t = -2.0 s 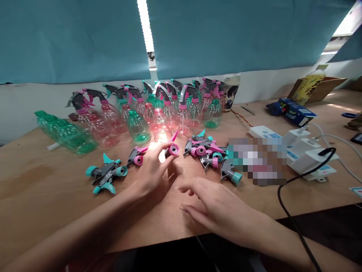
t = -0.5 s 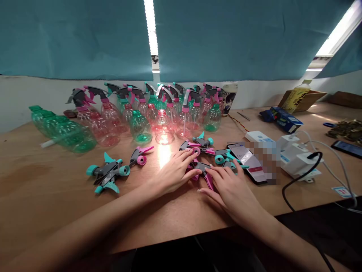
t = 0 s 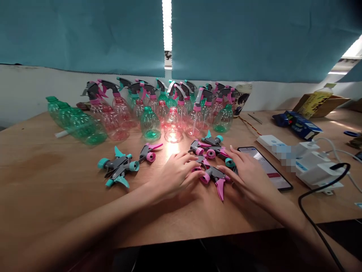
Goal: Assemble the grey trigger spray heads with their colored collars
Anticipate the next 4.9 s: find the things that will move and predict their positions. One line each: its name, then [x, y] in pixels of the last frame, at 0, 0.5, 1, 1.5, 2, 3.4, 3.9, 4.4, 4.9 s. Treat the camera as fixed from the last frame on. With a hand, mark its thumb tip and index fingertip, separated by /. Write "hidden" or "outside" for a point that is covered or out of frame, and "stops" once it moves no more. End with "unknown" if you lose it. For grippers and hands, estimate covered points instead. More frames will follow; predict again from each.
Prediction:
grey spray head with pink collar: [201, 162] [190, 165] stops
grey spray head with teal collar: [122, 173] [120, 174] [144, 179] [168, 179] [170, 176] [169, 177] [166, 172] [164, 172] [160, 168]
grey spray head with teal collar: [241, 170] [234, 171] [227, 173] stops
left hand: [203, 173]/[203, 169] [125, 173]/[128, 165] [147, 181]/[151, 173] [171, 179]/[175, 169] [171, 177]/[178, 166] [171, 177]/[176, 170] [166, 172]/[171, 164] [164, 171]/[169, 164] [163, 170]/[164, 163]
right hand: [219, 168]/[223, 153] [210, 169]/[204, 156] [171, 176]/[171, 171] [171, 178]/[166, 166] [174, 178]/[170, 163] [175, 181]/[170, 167] [173, 172]/[178, 158] [175, 173]/[172, 169] [185, 156]/[194, 153]

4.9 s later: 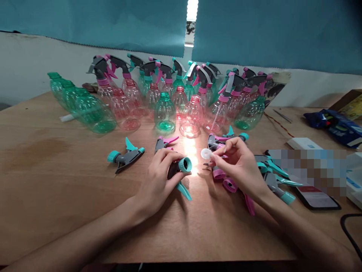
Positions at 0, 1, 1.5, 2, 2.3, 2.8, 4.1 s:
grey spray head with teal collar: [179, 168] [183, 172] [190, 179] [186, 176] [187, 178] [185, 179] [229, 166]
small white gasket disc: [206, 154] [198, 168] [197, 176] [193, 175] [194, 177] hidden [246, 167]
left hand: [183, 170]/[185, 163] [186, 173]/[191, 165] [191, 182]/[197, 174] [186, 179]/[193, 168] [186, 180]/[196, 169] [185, 178]/[194, 171] [241, 173]/[253, 162]
right hand: [213, 156]/[225, 154] [206, 166]/[201, 170] [199, 169]/[202, 177] [206, 171]/[212, 160] [208, 180]/[200, 159] [199, 180]/[188, 155] [308, 202]/[314, 186]

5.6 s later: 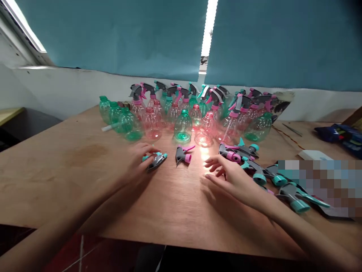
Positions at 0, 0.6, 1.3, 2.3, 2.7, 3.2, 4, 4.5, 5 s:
grey spray head with pink collar: [183, 156] [197, 163] [212, 172] [209, 171] [207, 173] [209, 168] [212, 171] stops
left hand: [157, 155]/[161, 153] [201, 172]/[202, 166] [215, 177]/[217, 174] [212, 172]/[213, 169] [212, 173]/[209, 174] [216, 172]/[215, 165] [216, 175]/[219, 167] [214, 176]/[218, 167] [216, 173]/[219, 167]
right hand: [207, 175]/[206, 166] [203, 166]/[205, 159] [217, 175]/[218, 157] [220, 173]/[222, 159] [221, 172]/[214, 170] [225, 162]/[228, 160] [227, 161]/[236, 159] [225, 171]/[229, 165] [225, 173]/[223, 164]

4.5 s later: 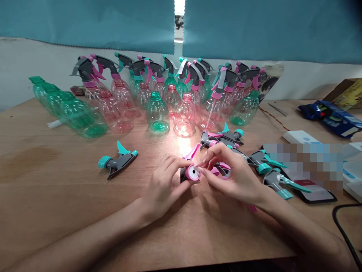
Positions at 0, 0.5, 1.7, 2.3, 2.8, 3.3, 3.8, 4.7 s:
grey spray head with pink collar: [189, 172] [188, 172] [189, 170] [188, 169] [188, 168] [198, 167] [248, 144] [245, 145]
left hand: [191, 177]/[194, 167] [192, 175]/[195, 168] [191, 174]/[196, 163] [190, 173]/[195, 163] [191, 174]/[197, 164] [201, 174]/[207, 163] [256, 148]/[259, 141] unknown
right hand: [202, 173]/[205, 166] [202, 174]/[198, 165] [203, 174]/[201, 156] [197, 170]/[193, 149] [198, 170]/[192, 159] [264, 248]/[261, 207] [318, 261]/[327, 242] [287, 211]/[286, 200]

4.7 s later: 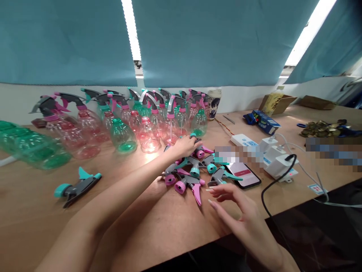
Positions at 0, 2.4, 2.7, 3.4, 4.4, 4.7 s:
grey spray head with teal collar: [79, 188] [102, 202] [129, 185] [135, 170] [143, 194] [136, 184]
grey spray head with pink collar: [189, 182] hidden [186, 193] [181, 195] [170, 199] [170, 199]
small white gasket disc: hidden hidden hidden hidden [151, 193] [142, 182]

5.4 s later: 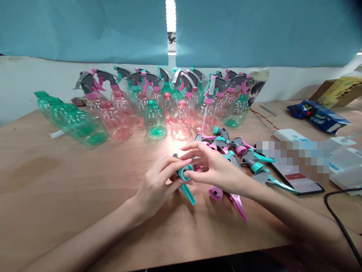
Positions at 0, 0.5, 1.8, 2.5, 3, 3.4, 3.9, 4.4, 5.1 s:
grey spray head with teal collar: [183, 173] [184, 173] [179, 166] [181, 165] [181, 164] [177, 161] [181, 166] [184, 171] [182, 171]
small white gasket disc: hidden hidden hidden hidden hidden [194, 156] [191, 161] [188, 168] [186, 170]
left hand: [185, 175]/[191, 166] [188, 175]/[193, 166] [182, 167]/[184, 165] [183, 164]/[185, 162] [182, 165]/[182, 163] [184, 165]/[179, 157] [189, 171]/[185, 161] [190, 177]/[190, 167] [192, 181]/[190, 165]
right hand: [187, 177]/[181, 152] [188, 177]/[184, 151] [189, 166]/[194, 160] [193, 164]/[192, 168] [200, 162]/[199, 169] [197, 154]/[196, 149] [191, 166]/[191, 163] [188, 167]/[201, 184] [194, 173]/[192, 166]

